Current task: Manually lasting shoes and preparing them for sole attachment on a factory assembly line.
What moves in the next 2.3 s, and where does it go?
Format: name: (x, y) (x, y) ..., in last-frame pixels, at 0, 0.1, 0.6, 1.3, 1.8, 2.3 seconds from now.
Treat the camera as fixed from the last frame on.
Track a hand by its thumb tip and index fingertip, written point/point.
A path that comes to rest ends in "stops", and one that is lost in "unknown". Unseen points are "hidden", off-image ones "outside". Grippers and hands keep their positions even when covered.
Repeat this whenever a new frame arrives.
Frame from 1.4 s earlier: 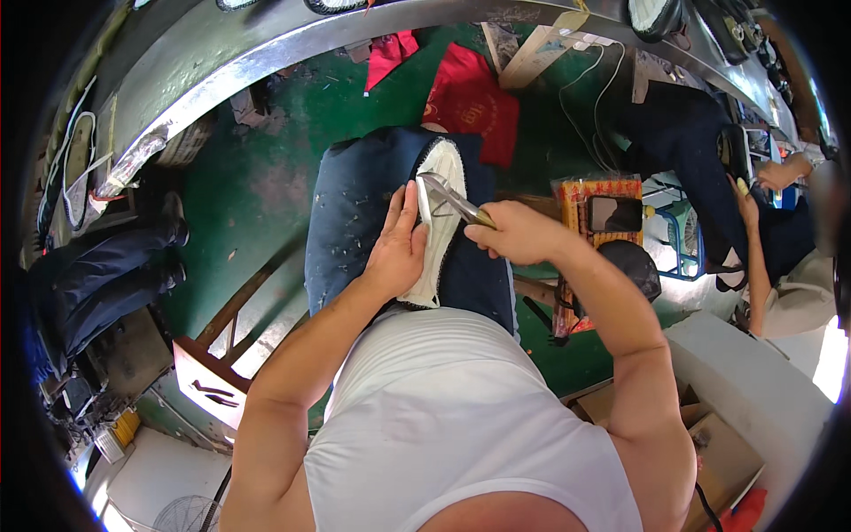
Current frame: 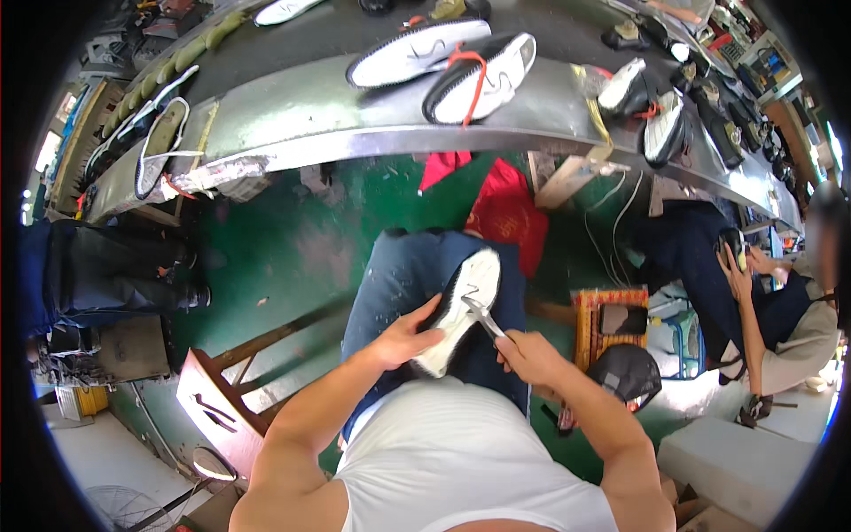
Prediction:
metal lasting pliers: (487, 323) (509, 318) (503, 300) (502, 303) (520, 295) (498, 305)
black shoe with white insole: (459, 309) (428, 300) outside hidden hidden hidden
black shoe with white insole and orange lace: (418, 55) (418, 55) (418, 55) (378, 73) (455, 309) (450, 302)
left hand: (443, 335)/(439, 300) (405, 325)/(409, 293) (348, 5)/outside (363, 102)/(342, 81) (444, 335)/(419, 308) (466, 254)/(467, 235)
right hand: (497, 344)/(505, 350) (513, 330)/(506, 341) (511, 306)/(498, 326) (514, 306)/(499, 326) (513, 314)/(507, 311) (497, 339)/(489, 337)

